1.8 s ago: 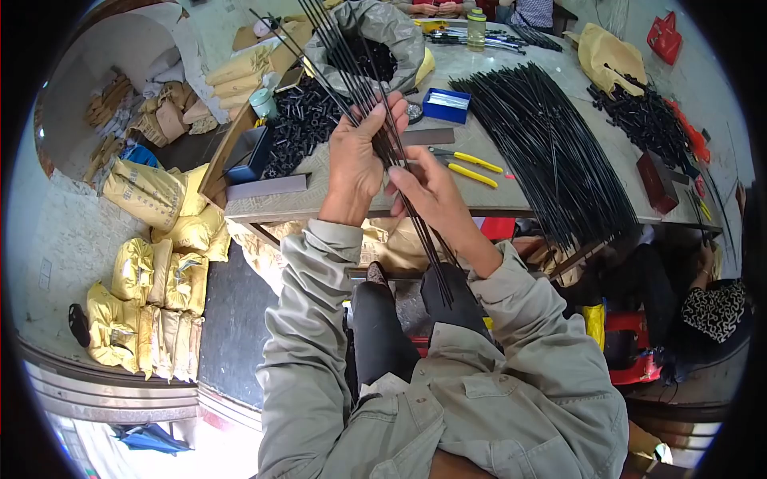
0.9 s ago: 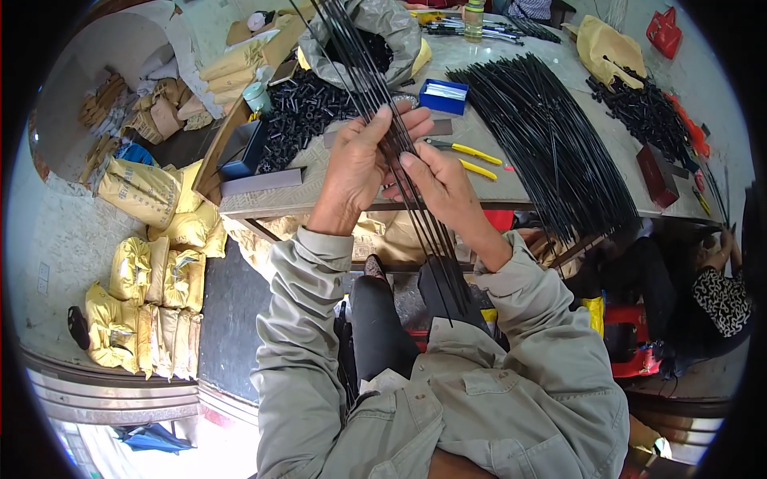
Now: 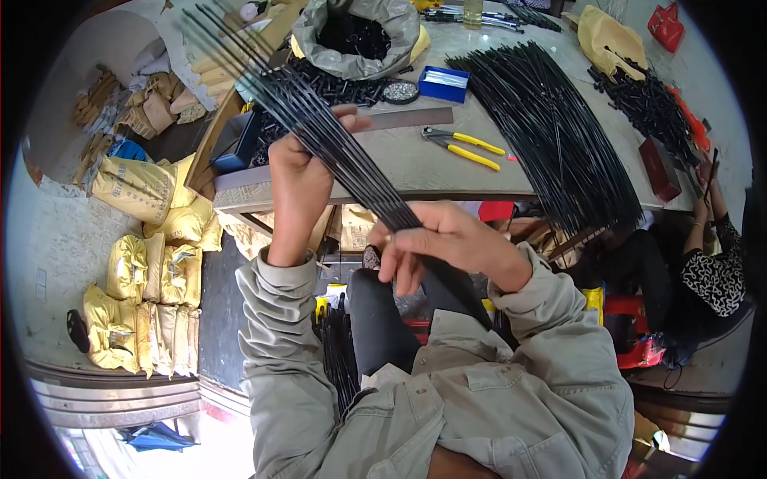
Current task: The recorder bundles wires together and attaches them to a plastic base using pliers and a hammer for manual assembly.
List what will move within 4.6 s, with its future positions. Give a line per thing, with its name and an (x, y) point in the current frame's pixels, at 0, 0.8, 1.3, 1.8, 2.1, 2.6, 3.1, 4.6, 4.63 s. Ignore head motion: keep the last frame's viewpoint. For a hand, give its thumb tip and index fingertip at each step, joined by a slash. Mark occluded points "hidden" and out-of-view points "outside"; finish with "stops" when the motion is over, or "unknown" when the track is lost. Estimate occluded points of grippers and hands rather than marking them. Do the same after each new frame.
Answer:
bundle of black umbrella ribs: (354, 165) (371, 188) (377, 193) (381, 176) (380, 178) (380, 184) stops
left hand: (342, 123)/(344, 111) (350, 171)/(355, 119) (389, 213)/(391, 163) (384, 199)/(397, 167) (381, 198)/(393, 164) (375, 191)/(395, 162) (389, 204)/(395, 163) (383, 197)/(385, 156) (383, 197)/(384, 157)
right hand: (400, 230)/(382, 240) (392, 244)/(381, 244) (412, 238)/(414, 231) (374, 87)/(379, 90) (408, 64)/(408, 66) (453, 76)/(452, 76) (450, 83)/(450, 80) (404, 104)/(403, 102) (405, 104)/(404, 102)

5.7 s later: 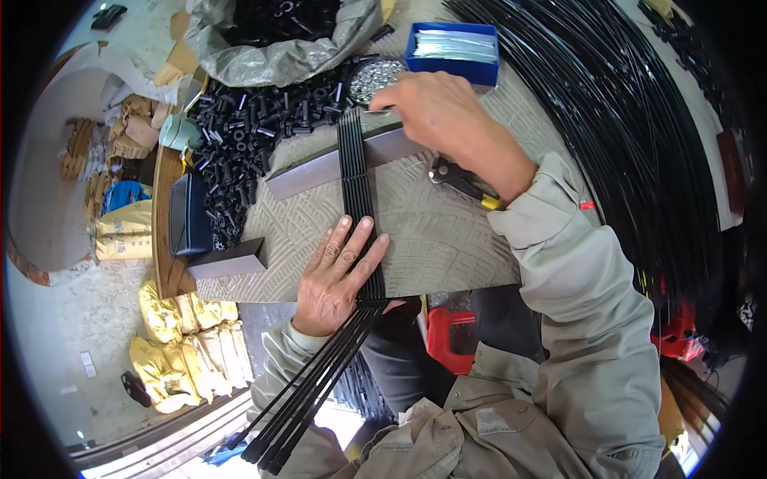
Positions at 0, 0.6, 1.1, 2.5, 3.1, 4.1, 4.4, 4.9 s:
bundle of black umbrella ribs: (368, 273) (373, 274) (373, 275) (372, 276) (372, 276) (378, 292) stops
thin silver wire: (369, 113) (369, 112) (363, 115) (362, 114) (456, 39) (364, 129) stops
left hand: (397, 297)/(384, 238) (398, 294)/(385, 233) (398, 304)/(390, 239) (397, 298)/(384, 234) (402, 301)/(377, 224) (413, 325)/(380, 247) (413, 326)/(380, 249) unknown
right hand: (404, 106)/(382, 103) (400, 108)/(380, 106) (396, 107)/(379, 106) (379, 106)/(385, 105) (470, 34)/(471, 32) (383, 113)/(370, 114) (397, 115)/(384, 119) (387, 119)/(381, 120)

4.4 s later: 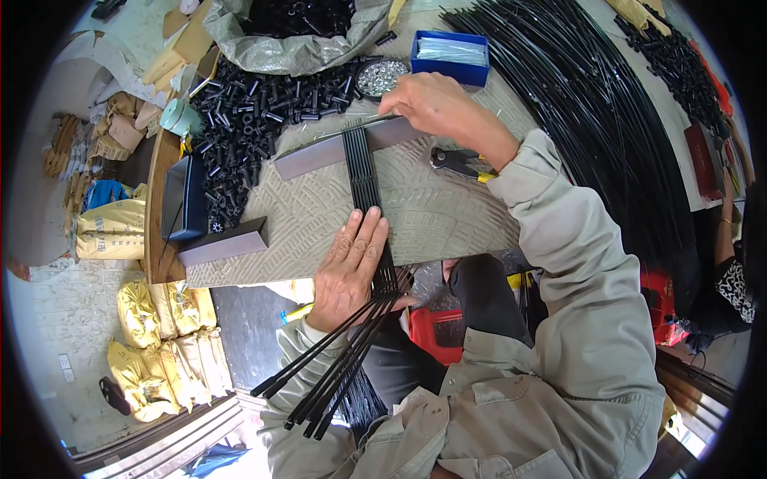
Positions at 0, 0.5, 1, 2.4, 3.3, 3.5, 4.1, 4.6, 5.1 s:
thin silver wire: (373, 121) (367, 122) (368, 121) (349, 130) (370, 123) (368, 122) (363, 125) (356, 124) (355, 124)
right hand: (399, 107)/(387, 110) (390, 110)/(384, 112) (388, 110)/(381, 114) (379, 112)/(377, 111) (394, 108)/(387, 107) (398, 106)/(385, 103) (392, 108)/(383, 108) (384, 107)/(379, 109) (383, 110)/(380, 112)

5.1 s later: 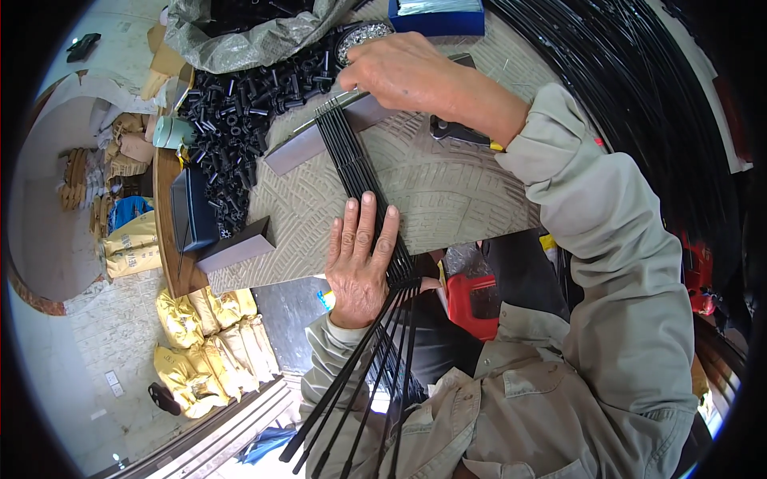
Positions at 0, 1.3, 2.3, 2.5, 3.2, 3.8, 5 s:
bundle of black umbrella ribs: (399, 259) (392, 235) (342, 374) (348, 372) (342, 364) (348, 388) (535, 457)
thin silver wire: (339, 103) (318, 95) (252, 327) (260, 320) (242, 307) (245, 311) hidden
thin silver wire: hidden outside (329, 339) (325, 346) (312, 369) (332, 408) hidden
left hand: (428, 271)/(396, 208) (403, 242)/(390, 189) (330, 363)/(325, 325) (332, 360)/(327, 321) (331, 347)/(329, 319) (374, 366)/(363, 330) (445, 364)/(404, 346)
right hand: (367, 81)/(366, 84) outside (414, 326)/(348, 356) (418, 330)/(337, 369) (427, 335)/(318, 405) (385, 399)/(344, 433) unknown

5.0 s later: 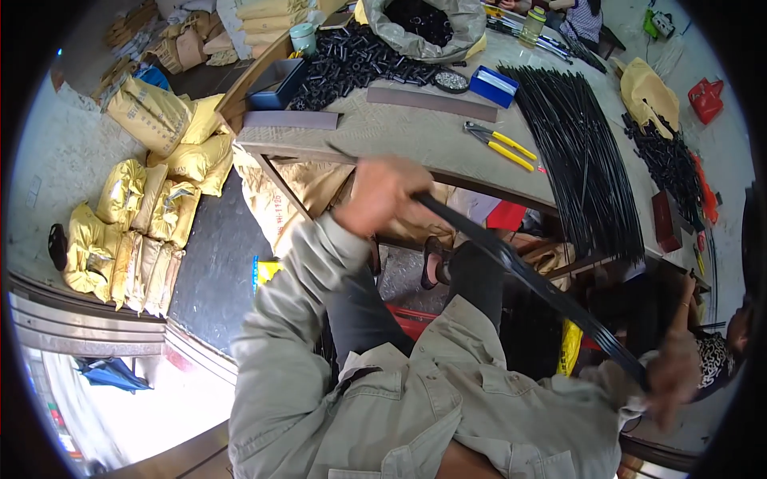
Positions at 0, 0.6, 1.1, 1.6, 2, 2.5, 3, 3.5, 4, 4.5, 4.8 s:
bundle of black umbrella ribs: (509, 261) (408, 244) (400, 284) (401, 273) (405, 259) (404, 261) (405, 268) (406, 275) (427, 308) (434, 309) (435, 308)
thin silver wire: hidden hidden hidden (396, 214) (403, 216) (400, 214) (412, 218) (425, 223) (440, 228) (445, 236) (445, 242)
thin silver wire: hidden hidden hidden (398, 219) (403, 220) (400, 219) (412, 224) (425, 228) (440, 234) (447, 241) (446, 247)
long black plastic runner tube: hidden hidden hidden hidden hidden (404, 80) (416, 108) (433, 150) (464, 202) (463, 202) (452, 200)
short black plastic notched cap: hidden hidden hidden hidden hidden hidden hidden (409, 150) (438, 212) (437, 217) (430, 221)
left hand: (440, 204)/(421, 181) (412, 275)/(415, 260) (406, 269)/(411, 263) (407, 232)/(419, 245) (407, 226)/(417, 235) (407, 224)/(416, 235) unknown
right hand: (648, 403)/(650, 380) (405, 318)/(399, 314) (406, 316)/(401, 310) (412, 136)/(390, 142) (445, 41)/(444, 40) (399, 74)/(399, 69) (369, 63)/(375, 56) (407, 138)/(400, 139) (438, 202)/(431, 198) (435, 203)/(430, 200) (423, 209)/(427, 207)

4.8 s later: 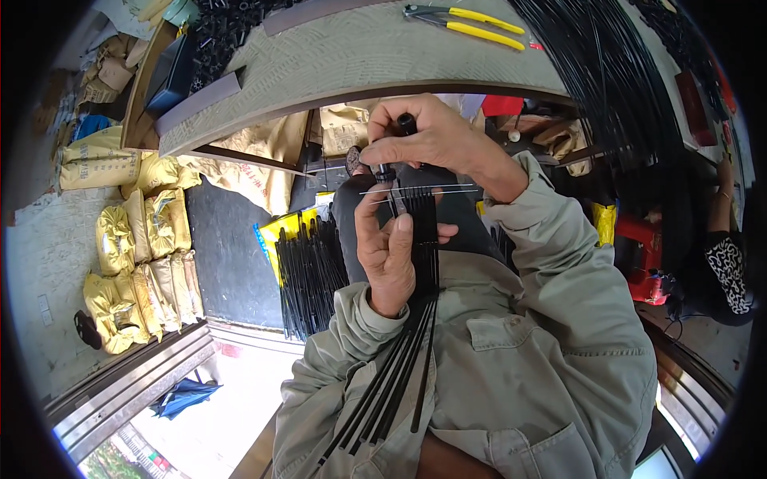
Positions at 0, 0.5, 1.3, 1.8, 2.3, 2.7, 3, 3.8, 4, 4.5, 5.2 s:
bundle of black umbrella ribs: (423, 285) (423, 287) (418, 287) (411, 282) (409, 287) (410, 286) (412, 285) (404, 298) (410, 285) (404, 289) (404, 292)
thin silver wire: (417, 187) (418, 190) (405, 176) (383, 174) (384, 172) (380, 181) (374, 183) (374, 203) (366, 192) (386, 191) (380, 192)
thin silver wire: (421, 194) (423, 197) (415, 184) (392, 179) (389, 179) (387, 186) (381, 190) (382, 207) (374, 198) (405, 188) (403, 185)
long black plastic runner tube: (407, 128) (392, 129) (382, 139) (436, 165) (428, 193) (419, 208) (414, 207) (412, 206) (412, 205) (380, 141) (351, 142)
short black plastic notched cap: (383, 170) (382, 171) (378, 184) (358, 180) (360, 179) (348, 183) (346, 184) (345, 193) (347, 190) (386, 174) (367, 176)
left hand: (402, 216)/(383, 182) (403, 219)/(382, 182) (396, 209)/(383, 186) (374, 203)/(363, 182) (367, 206)/(351, 185) (357, 207)/(348, 190) (347, 205)/(349, 186) (346, 217)/(347, 193) (348, 221)/(349, 196) (379, 205)/(377, 187) (376, 205)/(372, 179)
right hand: (365, 159)/(373, 149) (353, 157)/(385, 148) (345, 168)/(391, 149) (407, 149)/(398, 149) (386, 208)/(382, 201) (376, 214)/(378, 211) (377, 214)/(373, 199) (371, 225)/(372, 206) (371, 219)/(370, 210) (370, 100)/(362, 102) (360, 169)/(318, 128)

